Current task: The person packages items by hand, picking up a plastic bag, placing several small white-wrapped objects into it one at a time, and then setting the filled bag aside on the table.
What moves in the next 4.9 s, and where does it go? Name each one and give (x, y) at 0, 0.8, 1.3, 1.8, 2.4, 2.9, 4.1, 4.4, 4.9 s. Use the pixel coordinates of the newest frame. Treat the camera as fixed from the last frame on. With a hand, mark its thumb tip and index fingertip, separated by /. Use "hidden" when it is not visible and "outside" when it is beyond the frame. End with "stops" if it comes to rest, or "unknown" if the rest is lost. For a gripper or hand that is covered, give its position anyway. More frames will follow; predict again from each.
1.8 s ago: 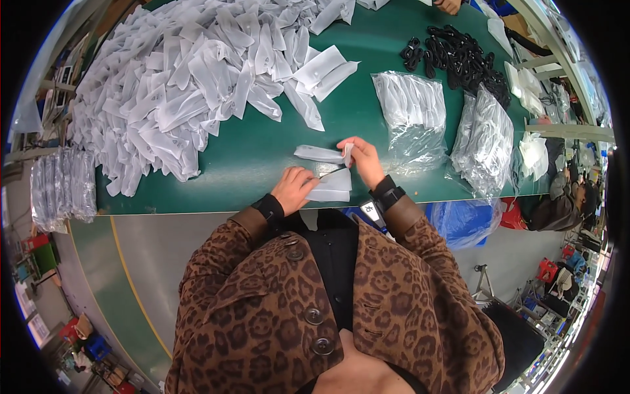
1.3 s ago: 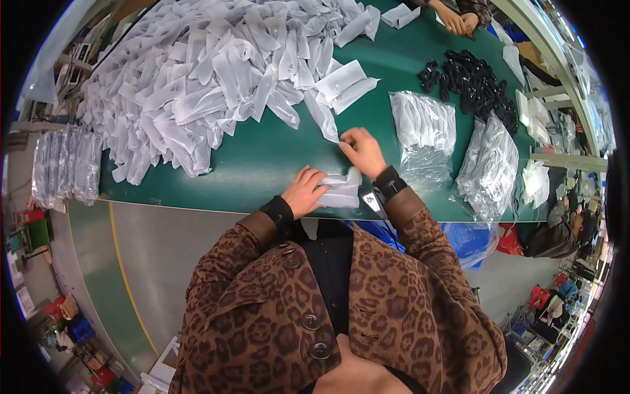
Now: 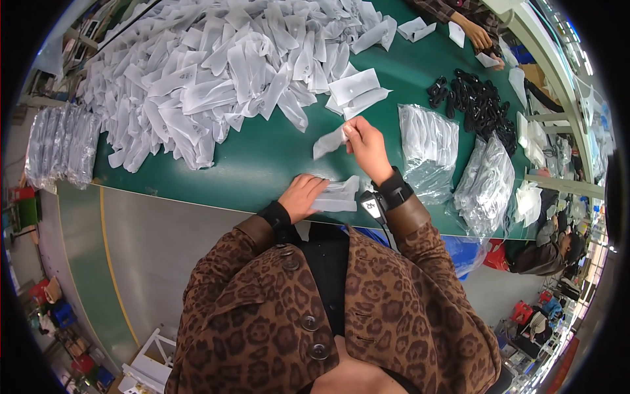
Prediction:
white wrapped packet: (330, 141) (325, 153) (338, 176) hidden hidden hidden hidden hidden hidden
white wrapped packet: (353, 85) (353, 85) (355, 84) (345, 153) (345, 169) (347, 173) (356, 161) (344, 173) hidden
left hand: (318, 210)/(328, 180) (320, 206)/(327, 180) (318, 205)/(326, 182) (324, 208)/(336, 181) (328, 204)/(340, 174) (324, 203)/(336, 176) (315, 204)/(342, 178) (316, 201)/(340, 177) (312, 196)/(340, 169)
right hand: (346, 125)/(345, 133) (345, 162)/(346, 150) (359, 114)/(355, 105) (366, 151)/(368, 151) (344, 198)/(354, 171) (334, 215)/(345, 177) (358, 175)/(363, 166) (339, 199)/(348, 177) (328, 205)/(341, 175)

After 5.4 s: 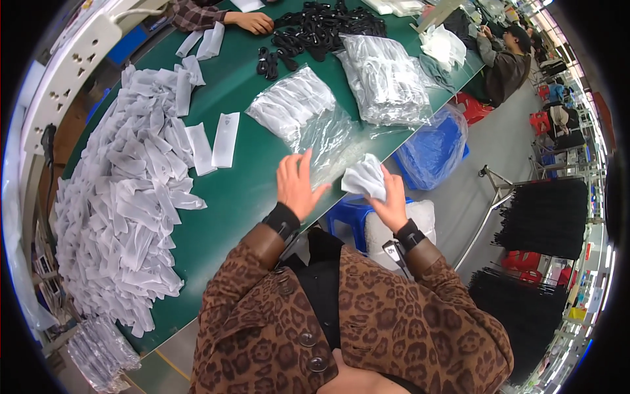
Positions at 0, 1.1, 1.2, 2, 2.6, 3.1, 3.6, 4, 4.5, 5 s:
white wrapped packet: (225, 139) (225, 139) (225, 139) (251, 165) (243, 182) hidden hidden hidden hidden hidden
white wrapped packet: (200, 149) (200, 149) (199, 140) (245, 187) (264, 213) hidden hidden hidden hidden hidden
white wrapped packet: (187, 201) (187, 201) (187, 201) (187, 201) (187, 201) (187, 203) (205, 243) (212, 234) (225, 233) hidden
stack of white packets: hidden hidden hidden hidden hidden (260, 219) (256, 240) (246, 242) (241, 236) (239, 233)
white wrapped packet: hidden hidden hidden hidden hidden hidden hidden hidden (182, 203) (228, 225)
left hand: (322, 182)/(312, 156) (246, 150)/(238, 146) (225, 154)/(218, 149) (254, 197)/(248, 192) (254, 220)/(247, 211) (251, 232)/(244, 223) (254, 258)/(239, 246) (240, 257)/(225, 249) (248, 258)/(232, 246) (243, 255)/(226, 243)
right hand: (361, 200)/(373, 167) (331, 132)/(336, 115) (356, 141)/(359, 137) (253, 175)/(259, 161) (260, 188)/(254, 176) (211, 207)/(204, 200) (206, 225)/(196, 225) (234, 218)/(229, 217) (189, 184)/(184, 185) (214, 197)/(209, 196)

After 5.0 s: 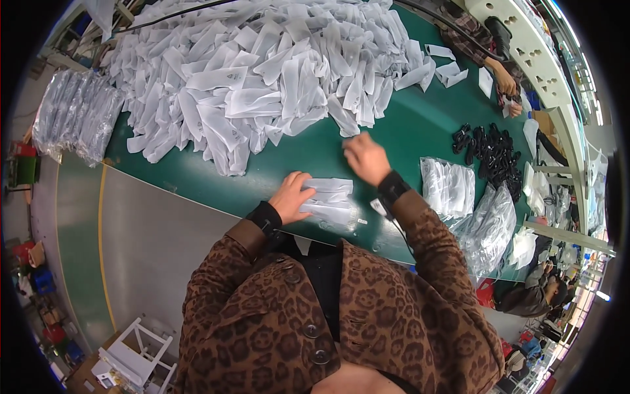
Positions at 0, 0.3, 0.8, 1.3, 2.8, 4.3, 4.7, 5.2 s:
clear plastic bag of wrapped items: (448, 197) (448, 197) (448, 197) (448, 197) (448, 197) (449, 194) (444, 191) (439, 184)
stack of white packets: (329, 200) (331, 200) (328, 204) (330, 207) (341, 207) (436, 188) hidden hidden
white wrapped packet: (344, 117) (329, 131) (324, 189) (335, 189) hidden hidden hidden hidden
white wrapped packet: hidden hidden (317, 141) (316, 156) hidden hidden hidden hidden
left hand: (309, 214)/(312, 193) (311, 216)/(312, 198) (310, 218)/(313, 196) (312, 216)/(318, 188) (325, 211)/(353, 191) (430, 230)/(432, 230) (420, 238)/(422, 237) (416, 239)/(416, 236)
right hand: (348, 158)/(346, 152) (330, 153)/(336, 145) (337, 190)/(333, 180) (343, 155)/(339, 149) (335, 222)/(354, 195) (423, 196)/(433, 191) (413, 174)/(438, 170) (400, 177)/(428, 167)

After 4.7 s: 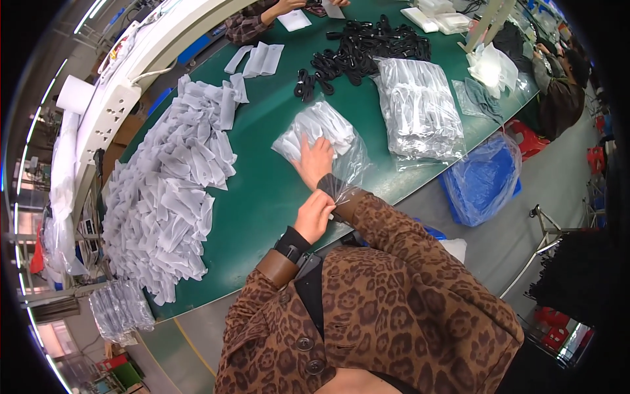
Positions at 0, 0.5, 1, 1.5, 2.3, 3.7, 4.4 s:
clear plastic bag of wrapped items: (321, 144) (314, 144) (302, 147) (301, 148) (302, 142) (307, 147) (318, 151)
left hand: (330, 204)/(328, 203) (328, 208)/(324, 207) (321, 213)/(317, 211) (318, 207)/(313, 206) (345, 179)/(353, 165) (328, 195)/(334, 181) (257, 178)/(242, 164)
right hand: (295, 161)/(306, 134) (293, 172)/(302, 141) (300, 160)/(290, 143) (310, 148)/(307, 139) (317, 138)/(325, 140) (330, 156)/(336, 160) (336, 184)/(338, 185)

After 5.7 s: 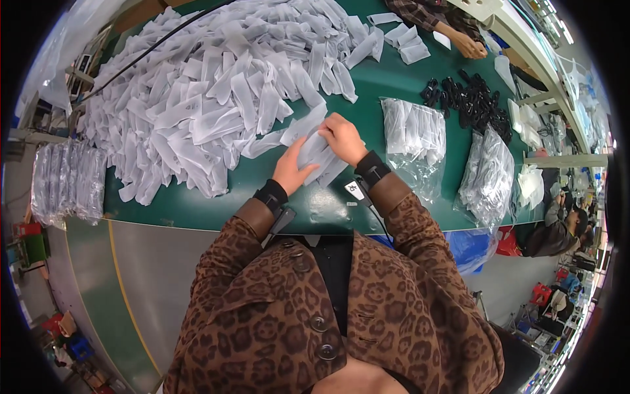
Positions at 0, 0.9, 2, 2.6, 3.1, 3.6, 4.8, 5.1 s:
stack of white packets: (319, 158) (278, 154) (332, 206) (335, 207) (337, 203) (338, 203) (347, 202) (348, 201)
white wrapped packet: hidden (336, 163) (338, 160) (328, 197) hidden hidden hidden hidden
white wrapped packet: hidden hidden (296, 156) (296, 156) (311, 166) (337, 190) hidden hidden
white wrapped packet: hidden hidden (302, 123) (302, 123) (302, 123) (294, 121) (334, 120) (338, 152)
left hand: (314, 162)/(306, 138) (278, 183)/(277, 171) (310, 219)/(314, 207) (320, 222)/(325, 200) (323, 220)/(322, 195) (323, 223)/(326, 195) (333, 220)/(333, 186) (334, 218)/(333, 185)
right hand: (322, 133)/(321, 128) (310, 158)/(307, 148) (346, 169)/(342, 161) (342, 189)/(334, 182) (334, 156)/(334, 153) (313, 124)/(310, 114) (347, 114)/(351, 112) (357, 159)/(361, 155)

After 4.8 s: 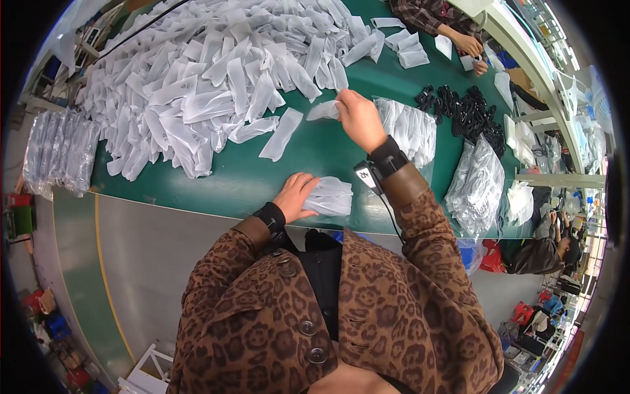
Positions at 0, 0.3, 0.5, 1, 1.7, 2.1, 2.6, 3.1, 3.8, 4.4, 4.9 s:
stack of white packets: (330, 196) (331, 195) (330, 197) (328, 191) (335, 165) (324, 167) (323, 169) (328, 188) (387, 194) hidden hidden
white wrapped packet: (324, 110) (326, 144) (325, 146) (327, 170) hidden hidden hidden hidden hidden hidden hidden
left hand: (314, 213)/(317, 179) (315, 212)/(317, 177) (314, 213)/(318, 179) (312, 210)/(319, 179) (324, 191)/(315, 169) (317, 191)/(315, 178) (310, 151)/(311, 143) (323, 174)/(332, 168) (371, 199)/(375, 194) (374, 203)/(377, 200) (403, 198)/(413, 188)
right hand: (338, 107)/(342, 105) (344, 154)/(348, 150) (340, 161)/(345, 155) (338, 179)/(337, 170) (331, 197)/(340, 186) (317, 199)/(347, 171) (317, 196)/(343, 168) (318, 206)/(340, 178) (374, 217)/(404, 200) (394, 170)/(423, 161) (401, 160)/(421, 152)

